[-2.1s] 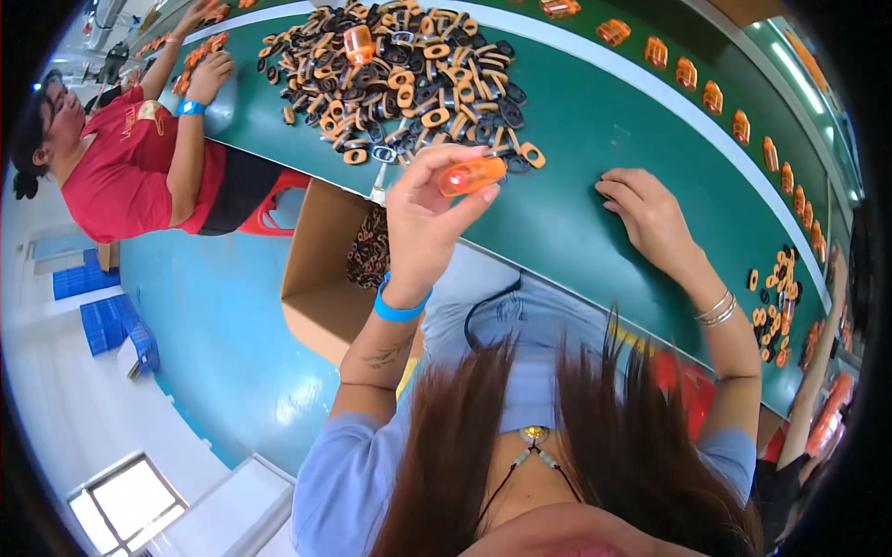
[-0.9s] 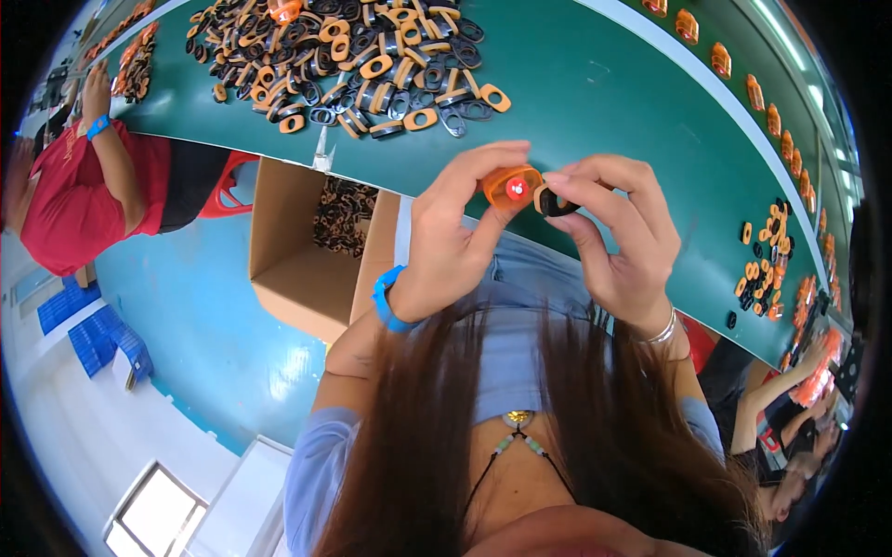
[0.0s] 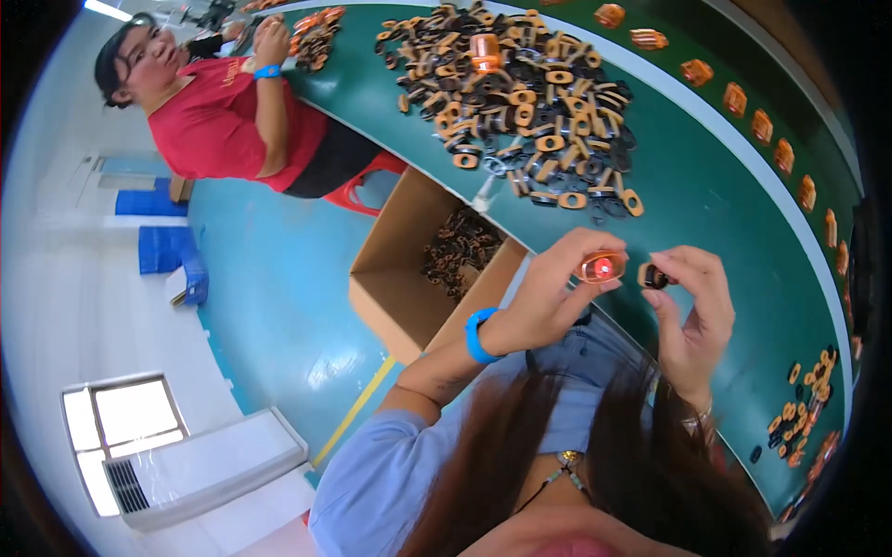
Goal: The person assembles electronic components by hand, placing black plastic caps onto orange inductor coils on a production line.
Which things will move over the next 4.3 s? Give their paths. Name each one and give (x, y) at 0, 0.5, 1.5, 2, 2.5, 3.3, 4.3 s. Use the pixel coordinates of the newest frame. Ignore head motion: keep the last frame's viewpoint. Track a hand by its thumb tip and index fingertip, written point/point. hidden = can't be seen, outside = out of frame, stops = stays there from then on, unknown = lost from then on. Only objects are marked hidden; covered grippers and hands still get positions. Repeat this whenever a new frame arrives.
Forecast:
translucent orange plastic shell: (601, 266) (590, 270) (588, 281) (588, 282) (599, 289) (591, 280) (580, 288)
black and orange oval cap: (655, 276) (653, 273) (610, 286) (614, 284) (623, 292) (607, 252) (606, 262)
left hand: (606, 285)/(611, 247) (603, 281)/(609, 250) (587, 290)/(612, 260) (599, 301)/(613, 266) (603, 303)/(617, 273) (596, 265)/(620, 251) (578, 242)/(606, 279)
right hand: (642, 289)/(654, 259) (647, 288)/(660, 257) (615, 296)/(619, 272) (618, 302)/(624, 274) (622, 305)/(633, 283) (639, 280)/(630, 256) (637, 278)/(624, 263)

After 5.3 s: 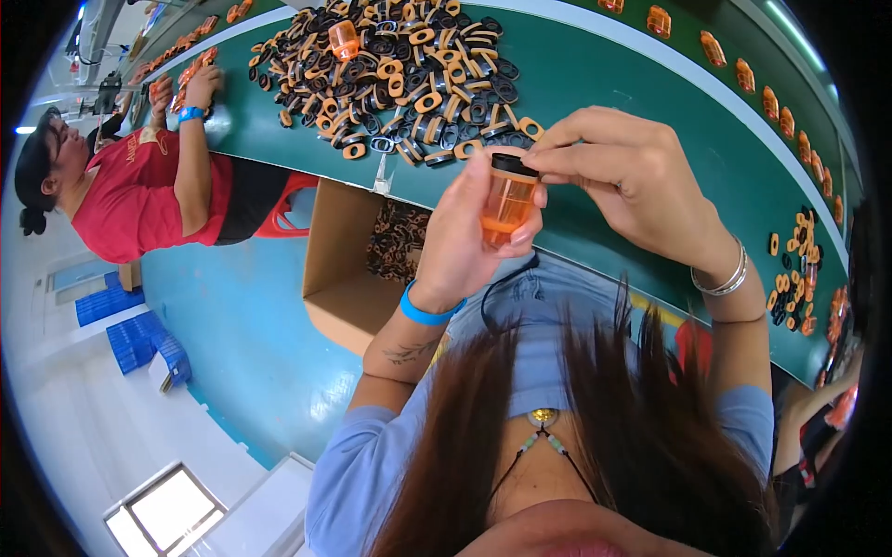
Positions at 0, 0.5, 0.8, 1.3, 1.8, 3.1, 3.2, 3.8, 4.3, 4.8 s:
translucent orange plastic shell: (507, 202) (520, 197) (563, 210) (582, 207) outside outside stops
black and orange oval cap: (514, 164) (527, 167) (581, 201) hidden hidden hidden hidden hidden hidden hidden
translucent orange plastic shell: hidden hidden hidden outside outside outside (478, 17) (562, 176) (574, 198) (588, 217)
black and orange oval cap: (531, 130) (531, 130) (531, 130) (531, 130) (531, 130) (541, 142) (559, 148) (633, 186) (634, 196) (618, 229)
left hand: (470, 150)/(533, 164) (502, 160)/(538, 167) (598, 225)/(585, 201) (612, 226)/(598, 204) outside outside (482, 29)/outside (569, 201)/(561, 153) (579, 221)/(578, 177) (590, 233)/(598, 193)
right hand: (572, 170)/(539, 160) (568, 151)/(545, 138) (498, 126)/(462, 141) (517, 125)/(484, 135) unknown

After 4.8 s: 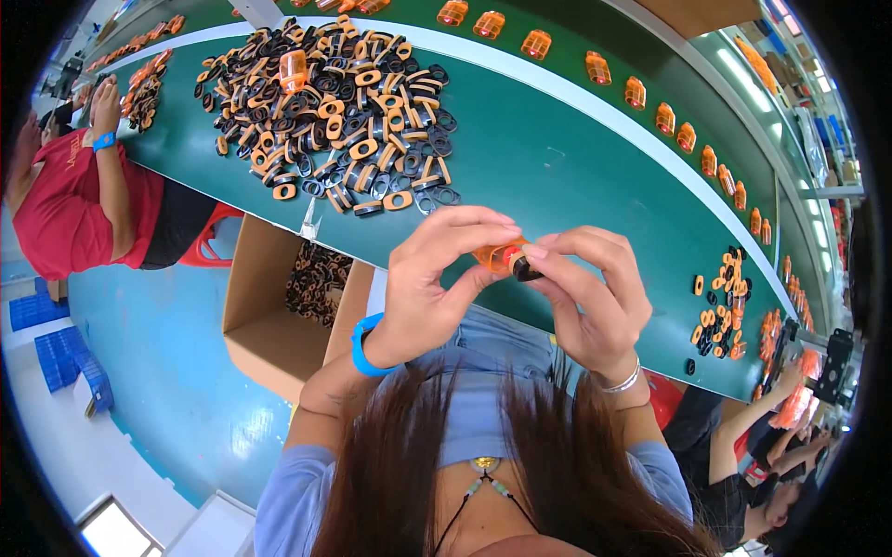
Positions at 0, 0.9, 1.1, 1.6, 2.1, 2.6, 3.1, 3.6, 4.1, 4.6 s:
translucent orange plastic shell: (499, 256) (511, 272) (510, 277) (509, 296) (519, 274) (517, 289) (516, 293) (504, 263) (460, 15) (452, 2)
black and orange oval cap: (525, 266) (535, 280) (540, 292) (539, 309) (532, 238) (528, 252) (528, 258) (513, 237) (486, 75) (466, 2)
translucent orange plastic shell: (452, 13) (452, 13) (452, 13) (452, 13) (452, 13) (452, 13) (452, 13) (452, 13) (452, 13) outside
left hand: (500, 271)/(509, 233) (504, 282)/(519, 245) (507, 287)/(528, 253) (492, 289)/(527, 264) (512, 247)/(539, 226) (513, 253)/(550, 241) (518, 259)/(551, 251) (480, 204)/(539, 263) (477, 14)/(458, 13) (424, 9)/(417, 4)
right hand: (533, 275)/(536, 254) (541, 290)/(545, 268) (545, 296)/(549, 279) (551, 308)/(552, 293) (568, 254)/(558, 234) (579, 264)/(555, 258) (576, 278)/(557, 263) (536, 276)/(523, 217) (590, 189)/(594, 149) (582, 195)/(572, 174)

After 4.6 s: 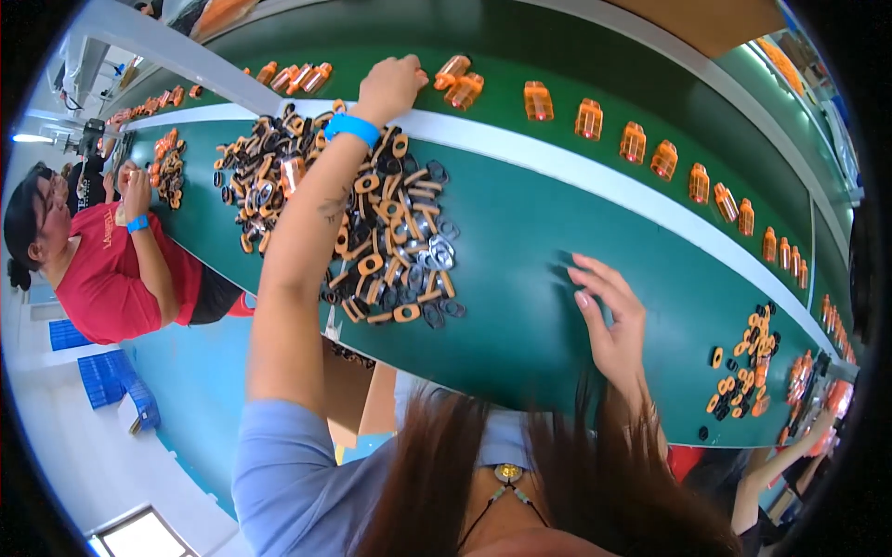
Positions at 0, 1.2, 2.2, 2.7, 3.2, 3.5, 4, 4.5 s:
translucent orange plastic shell: (417, 78) (457, 440) (480, 440) (494, 444) (504, 437) (506, 438) (504, 439) (513, 433)
black and orange oval cap: (453, 308) (555, 413) (497, 445) (517, 443) (525, 452) (528, 455) (530, 454) (536, 430)
left hand: (418, 76)/(411, 70) (488, 409)/(492, 377) (491, 403)/(509, 389) (497, 408)/(517, 394) (500, 412)/(525, 401) (500, 416)/(529, 405) (498, 418)/(528, 404) (521, 418)/(533, 385)
right hand: (583, 293)/(573, 271) (562, 410)/(564, 369) (512, 425)/(508, 424) (535, 424)/(526, 421) (537, 436)/(541, 435) (539, 437)/(543, 438) (541, 435)/(546, 437) (549, 423)/(541, 405)

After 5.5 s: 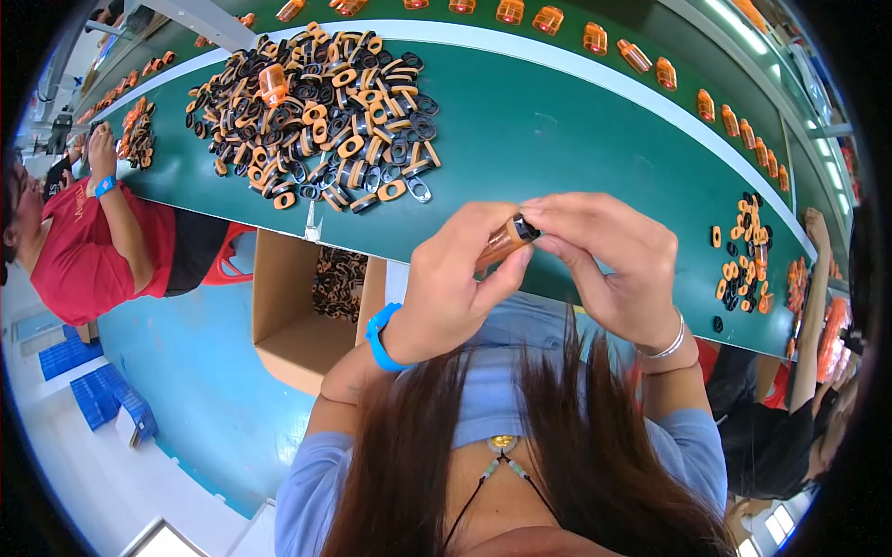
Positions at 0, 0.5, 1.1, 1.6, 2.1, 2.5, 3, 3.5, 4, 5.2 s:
translucent orange plastic shell: (499, 245) (511, 245) (497, 251) (512, 274) (511, 281) (512, 291) (516, 302) (498, 265) (494, 263) (474, 229)
black and orange oval cap: (525, 226) (524, 228) (523, 239) (534, 270) (533, 281) (534, 292) (533, 304) (520, 244) (511, 229) (569, 187)
left hand: (521, 253)/(517, 215) (515, 251)/(517, 214) (518, 262)/(506, 218) (513, 269)/(518, 238) (521, 280)/(520, 251) (527, 287)/(523, 259) (520, 297)/(521, 268) (532, 290)/(522, 250) (496, 249)/(518, 224) (477, 247)/(473, 209)
right hand: (550, 238)/(538, 218) (551, 240)/(537, 226) (528, 258)/(530, 223) (537, 284)/(540, 258) (531, 289)/(541, 266) (542, 296)/(543, 273) (544, 303)/(542, 289) (537, 272)/(527, 235) (551, 249)/(530, 233) (579, 215)/(558, 198)

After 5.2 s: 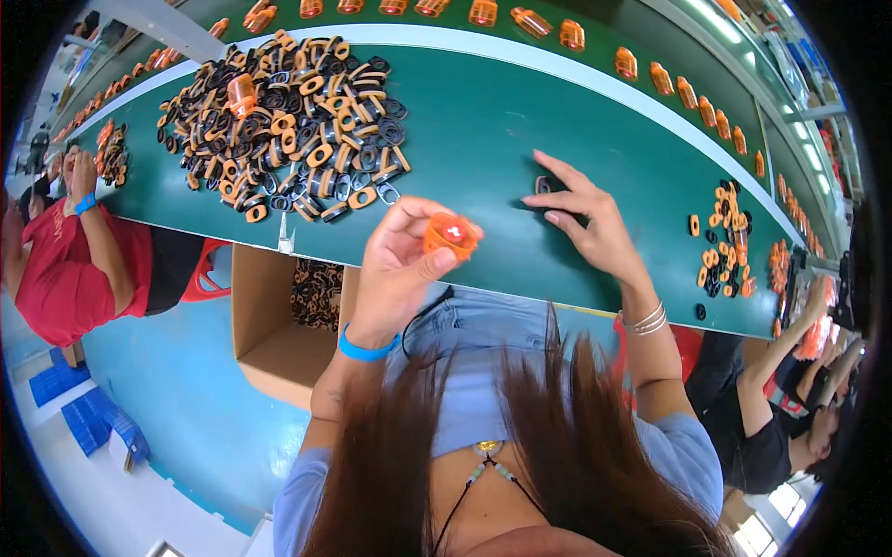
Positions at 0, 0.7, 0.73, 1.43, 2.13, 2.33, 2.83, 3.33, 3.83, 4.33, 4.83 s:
translucent orange plastic shell: (450, 237) (439, 234) (440, 234) (442, 248) (465, 232) (470, 228) (469, 230) (471, 228) (471, 235) (482, 256) (492, 267)
black and orange oval cap: (545, 187) (547, 207) (547, 207) (550, 199) (549, 225) (519, 241) (503, 239) (509, 232) (507, 242) (517, 262) (521, 276)
left hand: (454, 255)/(449, 216) (437, 245)/(430, 211) (438, 243)/(433, 211) (462, 272)/(429, 232) (490, 258)/(457, 209) (494, 249)/(472, 206) (489, 245)/(479, 206) (495, 248)/(479, 202) (492, 250)/(481, 207) (490, 258)/(494, 224) (491, 262)/(498, 236)
right hand: (556, 214)/(534, 199) (558, 210)/(549, 195) (556, 212)/(547, 197) (561, 210)/(553, 192) (549, 227)/(552, 207) (524, 246)/(528, 228) (510, 251)/(509, 227) (512, 245)/(519, 218) (511, 257)/(515, 224) (522, 271)/(519, 243) (525, 277)/(531, 265)

